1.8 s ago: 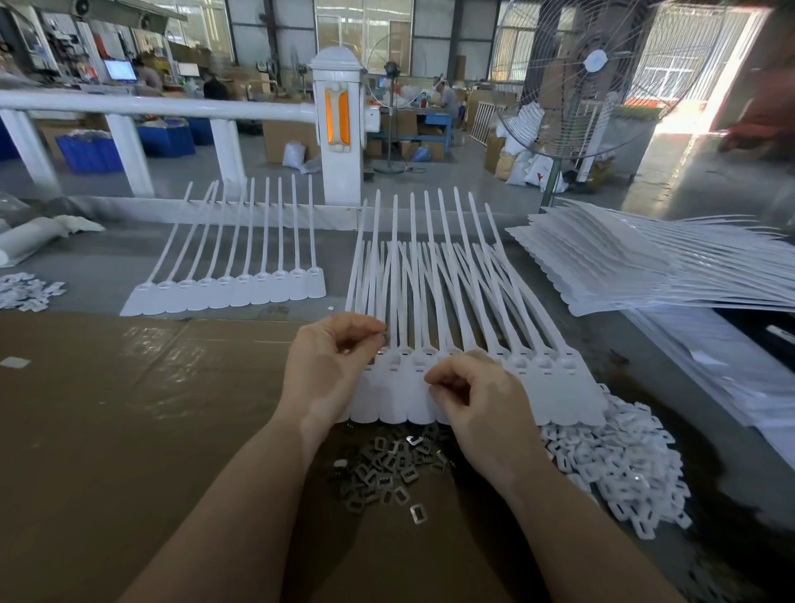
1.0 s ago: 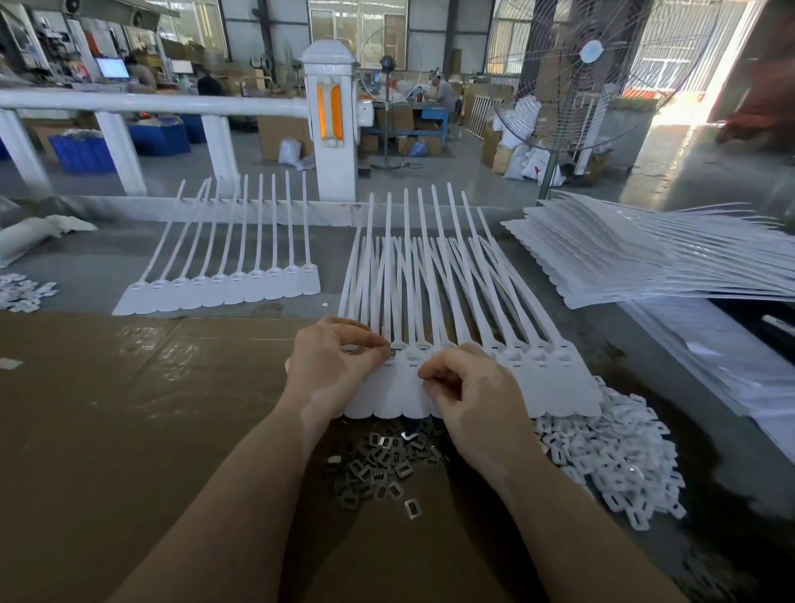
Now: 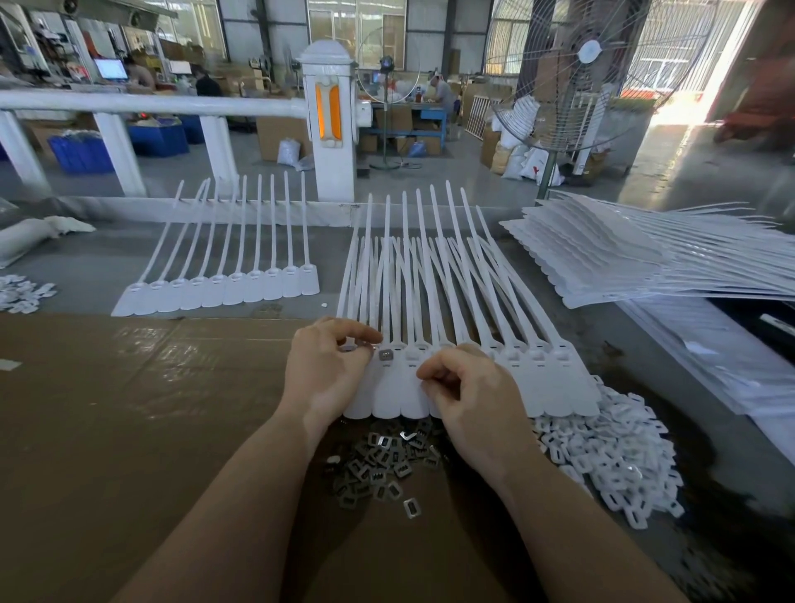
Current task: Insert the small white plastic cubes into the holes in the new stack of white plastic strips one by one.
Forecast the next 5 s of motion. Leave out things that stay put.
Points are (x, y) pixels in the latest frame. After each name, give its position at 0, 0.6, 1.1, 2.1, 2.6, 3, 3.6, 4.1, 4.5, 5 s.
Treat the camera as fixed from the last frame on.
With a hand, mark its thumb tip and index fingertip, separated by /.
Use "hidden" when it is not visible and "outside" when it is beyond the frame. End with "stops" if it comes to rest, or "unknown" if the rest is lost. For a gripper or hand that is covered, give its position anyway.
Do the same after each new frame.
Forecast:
small rectangular metal insert: hidden hidden hidden hidden hidden hidden (376, 452) (411, 368) (427, 363) (422, 363)
left hand: (366, 342)/(385, 337) (363, 341)/(392, 347) (383, 344)/(391, 346) (350, 329)/(333, 300) (349, 330)/(332, 297) (349, 330)/(334, 297) (352, 330)/(336, 298) (354, 332)/(337, 297) (395, 345)/(399, 341) (420, 351)/(430, 346)
right hand: (427, 378)/(417, 372) (428, 377)/(416, 371) (429, 378)/(417, 372) (427, 378)/(417, 372) (377, 434)/(360, 430) (372, 439)/(369, 438) (367, 446)/(364, 441) (413, 367)/(410, 372) (432, 359)/(427, 362) (424, 359)/(421, 364)

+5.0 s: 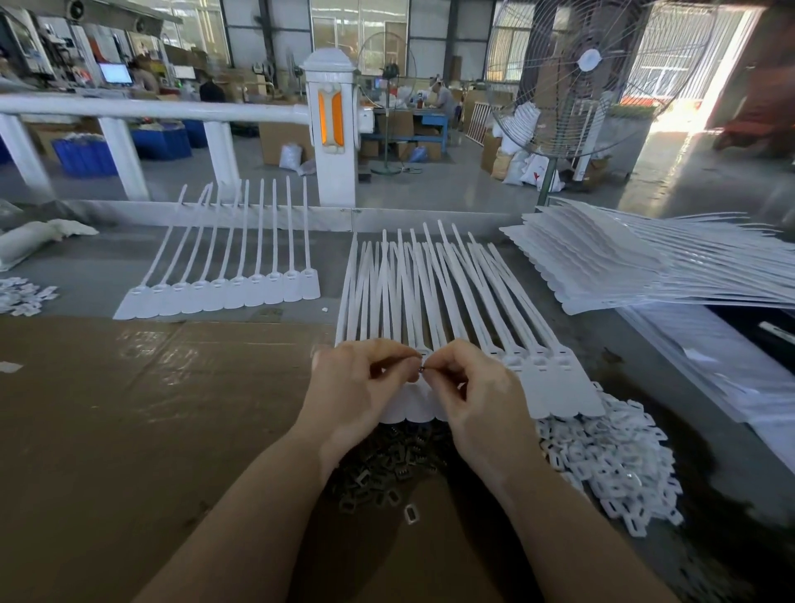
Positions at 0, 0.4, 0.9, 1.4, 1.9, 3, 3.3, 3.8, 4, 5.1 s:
small rectangular metal insert: (421, 368) (418, 372) (405, 354) (412, 359) (415, 363) (407, 362) stops
left hand: (419, 356)/(429, 351) (415, 373)/(422, 362) (401, 349)/(411, 347) (413, 352)/(418, 356) (417, 363)/(416, 361) (384, 331)/(393, 322) (351, 329)/(344, 315) (361, 333)/(350, 304) (350, 338)/(345, 300) (350, 340)/(347, 299)
right hand: (423, 365)/(420, 369) (424, 377)/(416, 370) (448, 368)/(443, 367) (446, 367)/(444, 366) (445, 367)/(443, 365) (446, 366)/(442, 368) (443, 369)/(440, 371) (394, 402)/(406, 376) (397, 397)/(401, 377) (380, 446)/(372, 442)

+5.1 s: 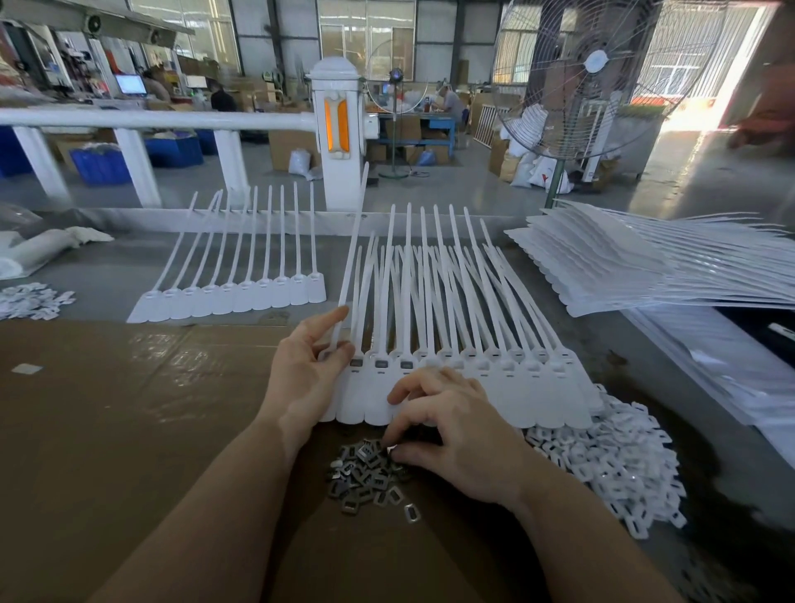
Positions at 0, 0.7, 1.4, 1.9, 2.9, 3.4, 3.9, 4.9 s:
small rectangular metal insert: (390, 449) (442, 361) (432, 358) (431, 363) stops
right hand: (381, 448)/(374, 443) (442, 359)/(441, 356) (438, 350)/(426, 350) (430, 352)/(423, 350) (465, 367)/(430, 359) (465, 370)/(430, 362) (456, 357)/(430, 355) (432, 454)/(424, 446)

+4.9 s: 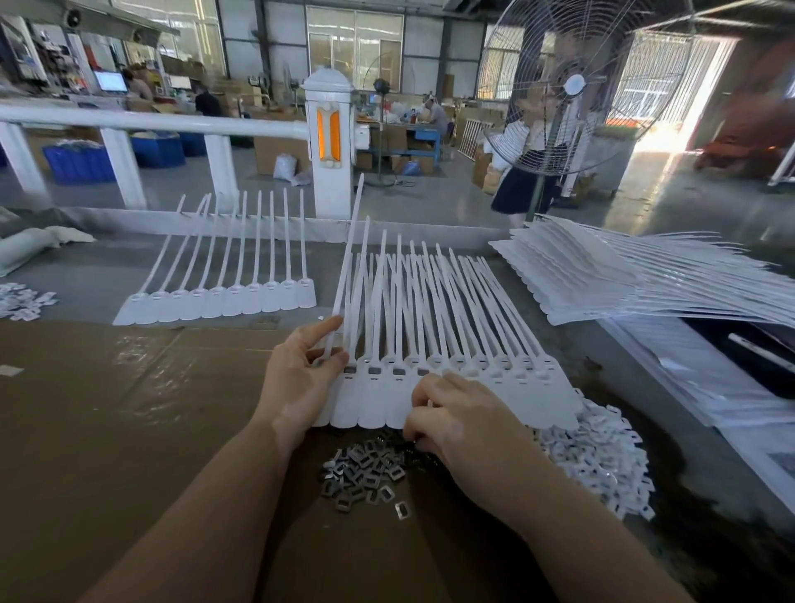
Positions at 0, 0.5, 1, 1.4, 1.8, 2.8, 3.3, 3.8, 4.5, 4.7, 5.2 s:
small rectangular metal insert: hidden hidden (385, 461) (418, 387) (443, 366) stops
right hand: (421, 454)/(414, 446) (380, 457)/(375, 448) (375, 449)/(370, 449) (422, 374)/(413, 381) (447, 358)/(441, 362) (456, 353)/(446, 357) (439, 376)/(425, 378) (369, 461)/(356, 461) (353, 448)/(355, 446) (399, 399)/(400, 403) (401, 433)/(397, 437)

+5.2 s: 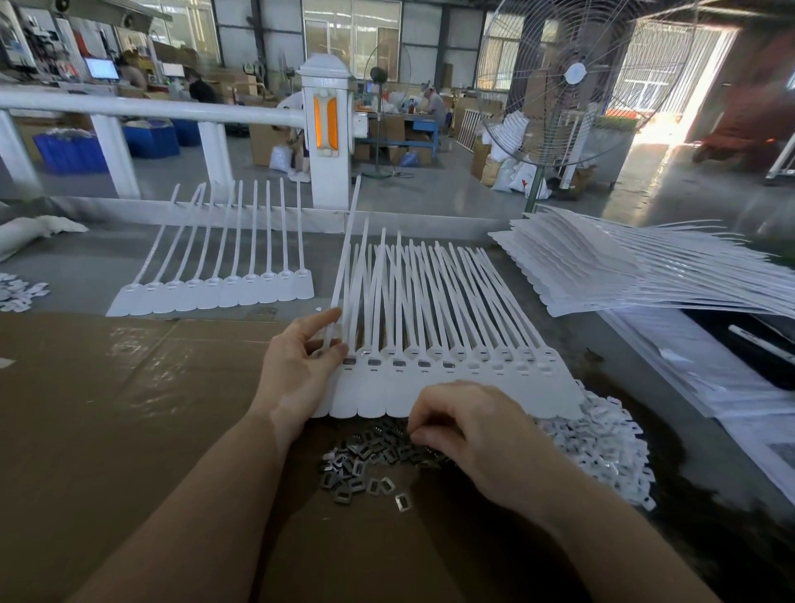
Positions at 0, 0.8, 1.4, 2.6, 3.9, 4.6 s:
small rectangular metal insert: (410, 435) (469, 361) stops
small rectangular metal insert: hidden hidden hidden (414, 439) (436, 405) (495, 365)
right hand: (404, 426)/(399, 430) (470, 349)/(464, 355) (483, 351)/(467, 355) (406, 434)/(396, 431) (432, 402)/(427, 403) (502, 348)/(490, 358)

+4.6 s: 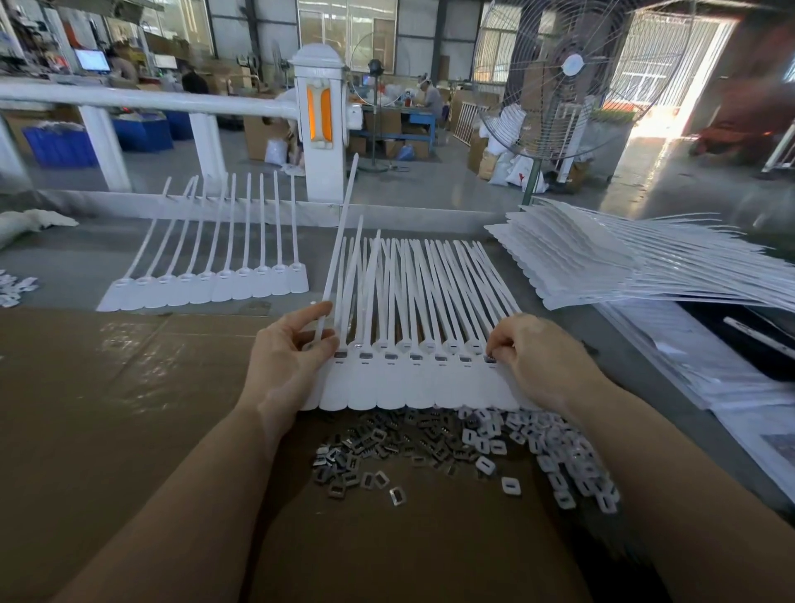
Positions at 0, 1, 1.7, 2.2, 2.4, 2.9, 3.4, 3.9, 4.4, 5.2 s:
right hand: (497, 341)/(485, 351) (518, 359)/(483, 352) (509, 348)/(480, 346) (520, 359)/(486, 351) (514, 363)/(480, 353) (416, 434)/(408, 427) (411, 439)/(408, 431) (417, 445)/(423, 444) (435, 428)/(417, 421) (399, 454)/(391, 442)

